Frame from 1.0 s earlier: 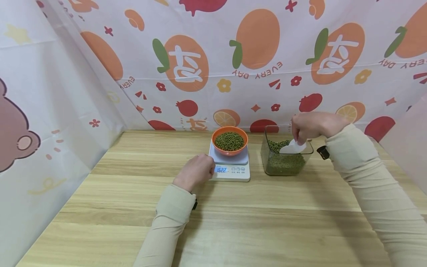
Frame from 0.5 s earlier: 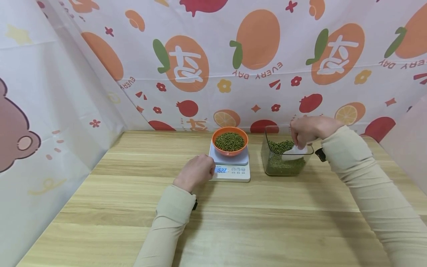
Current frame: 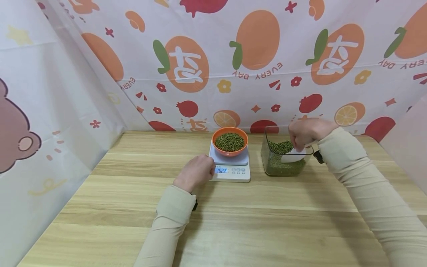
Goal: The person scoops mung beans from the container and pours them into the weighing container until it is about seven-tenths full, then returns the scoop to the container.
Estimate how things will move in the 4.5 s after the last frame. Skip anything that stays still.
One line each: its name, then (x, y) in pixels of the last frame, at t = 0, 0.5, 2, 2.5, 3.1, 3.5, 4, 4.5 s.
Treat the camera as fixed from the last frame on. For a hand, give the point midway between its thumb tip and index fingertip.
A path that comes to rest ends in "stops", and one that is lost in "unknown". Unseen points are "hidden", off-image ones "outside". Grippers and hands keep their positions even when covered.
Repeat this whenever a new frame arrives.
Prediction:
white plastic scoop: (294, 155) (292, 157) (287, 157) (286, 156) (280, 155) stops
right hand: (289, 150) (286, 152) (281, 153) (279, 153) (275, 153) stops

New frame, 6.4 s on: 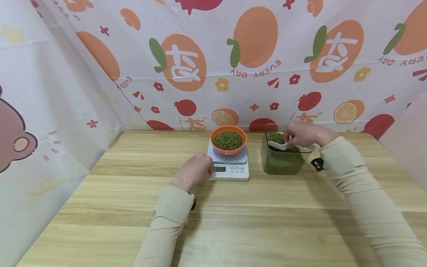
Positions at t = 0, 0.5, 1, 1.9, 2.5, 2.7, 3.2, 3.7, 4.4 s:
white plastic scoop: (278, 143) (280, 141) (281, 138) (282, 133) (281, 125) (280, 125) (276, 124) (273, 123) (265, 123)

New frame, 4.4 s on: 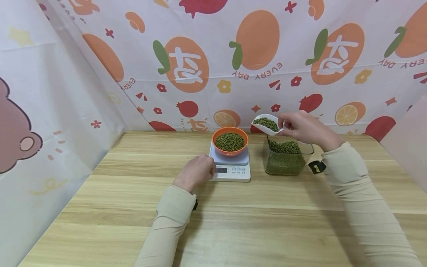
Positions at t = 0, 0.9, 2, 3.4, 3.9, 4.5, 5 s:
white plastic scoop: (267, 124) (257, 124) (247, 131) (245, 125) (248, 123) (242, 125) (243, 125)
right hand: (269, 132) (259, 132) (247, 133) (242, 122) (245, 119) (241, 118) (241, 118)

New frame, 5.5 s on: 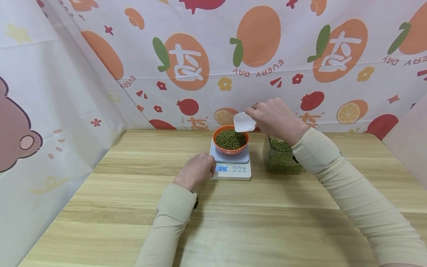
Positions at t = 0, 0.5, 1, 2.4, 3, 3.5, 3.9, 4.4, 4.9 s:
white plastic scoop: (245, 122) (249, 122) (256, 120) (272, 119) (279, 120) (282, 123) (284, 127) (280, 141) (279, 144)
right hand: (244, 117) (247, 118) (255, 118) (274, 119) (280, 121) (284, 125) (285, 129) (278, 142) (276, 146)

